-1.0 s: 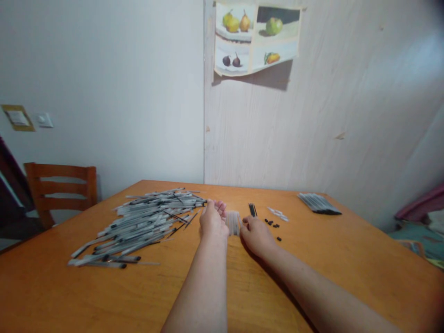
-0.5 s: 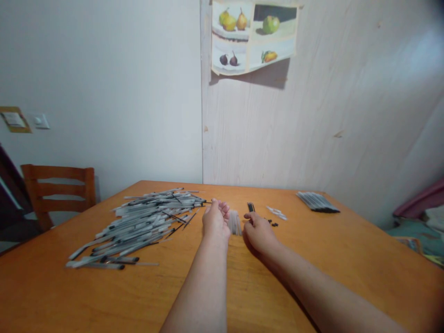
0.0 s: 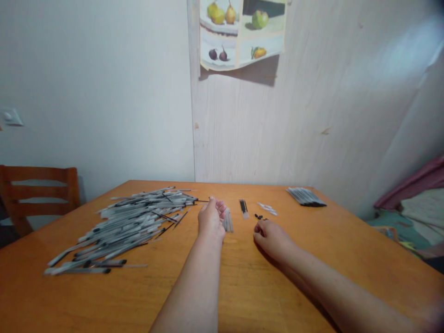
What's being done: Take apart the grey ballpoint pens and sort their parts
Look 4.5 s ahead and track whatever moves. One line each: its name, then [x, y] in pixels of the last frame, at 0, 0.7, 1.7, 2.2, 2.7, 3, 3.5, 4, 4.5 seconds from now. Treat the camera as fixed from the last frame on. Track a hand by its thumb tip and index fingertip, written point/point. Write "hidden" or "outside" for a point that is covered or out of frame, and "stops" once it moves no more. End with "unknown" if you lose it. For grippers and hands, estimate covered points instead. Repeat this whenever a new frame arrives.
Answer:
translucent pen tip with dark end: hidden hidden hidden hidden [222, 199] [222, 199] [232, 203] [250, 210] [257, 213]
left hand: [213, 197]/[218, 200] [217, 194]/[221, 200] [221, 196]/[224, 202] [223, 197]/[226, 202] [226, 197]/[229, 203] [227, 197]/[229, 203] [236, 203]/[238, 204] [253, 212]/[251, 211] [259, 217]/[254, 214]
right hand: [259, 235]/[257, 236] [267, 285]/[268, 287] [290, 259]/[285, 259] [275, 221]/[274, 224] [268, 216]/[268, 221] [271, 216]/[268, 221] [271, 210]/[267, 211] [259, 210]/[253, 209] [260, 217]/[257, 214]

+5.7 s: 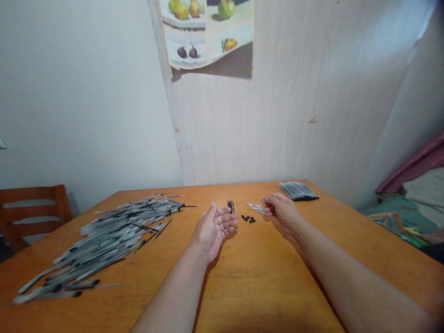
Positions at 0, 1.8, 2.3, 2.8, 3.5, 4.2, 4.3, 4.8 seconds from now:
translucent pen tip with dark end: [264, 202] [267, 209] stops
left hand: [214, 204]/[230, 211] [194, 202]/[207, 206] [186, 202]/[198, 207] [189, 204]/[192, 210] [185, 208]/[186, 209] [132, 228]/[133, 227] [122, 231]/[123, 231] [77, 247]/[79, 243]
right hand: [265, 201]/[267, 202] [270, 203]/[264, 202] [266, 204]/[267, 209] [232, 228]/[242, 239] [227, 239]/[236, 248] stops

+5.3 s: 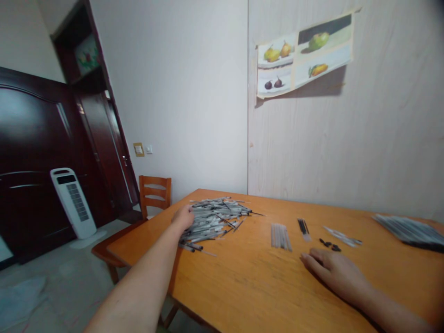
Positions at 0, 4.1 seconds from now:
left hand: [194, 216]/[194, 212] [184, 208]/[185, 208]

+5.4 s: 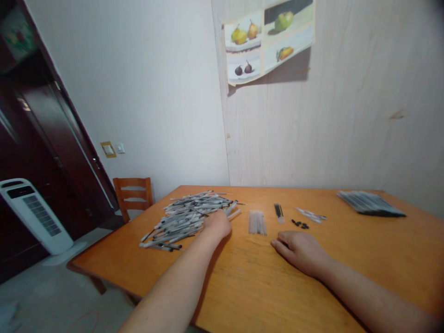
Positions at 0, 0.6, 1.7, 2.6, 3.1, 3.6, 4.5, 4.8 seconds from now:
left hand: [228, 225]/[225, 219] [228, 224]/[222, 220] [225, 213]/[221, 218] [217, 210]/[220, 210] [210, 213]/[210, 217] [207, 219]/[204, 218] [228, 225]/[223, 225] [226, 225]/[222, 225]

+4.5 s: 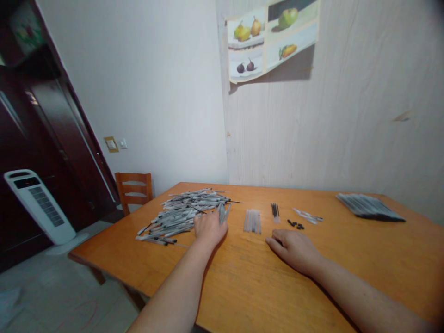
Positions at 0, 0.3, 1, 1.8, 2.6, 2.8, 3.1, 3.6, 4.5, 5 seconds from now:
grey ballpoint pen with black end: hidden hidden [228, 204] [256, 194] [269, 204] [269, 203] [268, 204] [265, 203] [245, 198] [245, 199]
translucent pen tip cone: hidden hidden hidden hidden hidden hidden hidden hidden [266, 234] [295, 211]
left hand: [223, 222]/[219, 222] [222, 222]/[218, 223] [225, 212]/[222, 218] [258, 204]/[260, 204] [271, 207]/[275, 206] [273, 208]/[276, 207] [270, 206]/[273, 208] [267, 204]/[270, 209] [251, 199]/[252, 202] [249, 198]/[250, 202]
right hand: [269, 239]/[278, 249] [269, 239]/[278, 249] [269, 240]/[278, 248] [271, 235]/[279, 244] [280, 222]/[277, 228] [278, 221]/[273, 227] [276, 221]/[270, 229] [272, 220]/[268, 237] [261, 231]/[264, 244] [294, 212]/[293, 215]

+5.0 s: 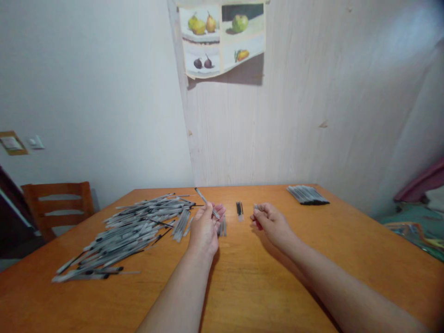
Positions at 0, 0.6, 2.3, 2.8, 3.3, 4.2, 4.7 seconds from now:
grey ballpoint pen with black end: [207, 203] [212, 204] [218, 205] [219, 205] [229, 201] [245, 208] [238, 213]
translucent pen tip cone: [256, 209] [279, 213] [283, 215] stops
left hand: [212, 202]/[213, 206] [217, 205]/[218, 208] [223, 207]/[223, 210] [223, 207]/[224, 210] [235, 210]/[233, 215] [246, 217]/[245, 219] [241, 212]/[242, 214]
right hand: [255, 210]/[254, 213] [281, 213]/[283, 218] unknown

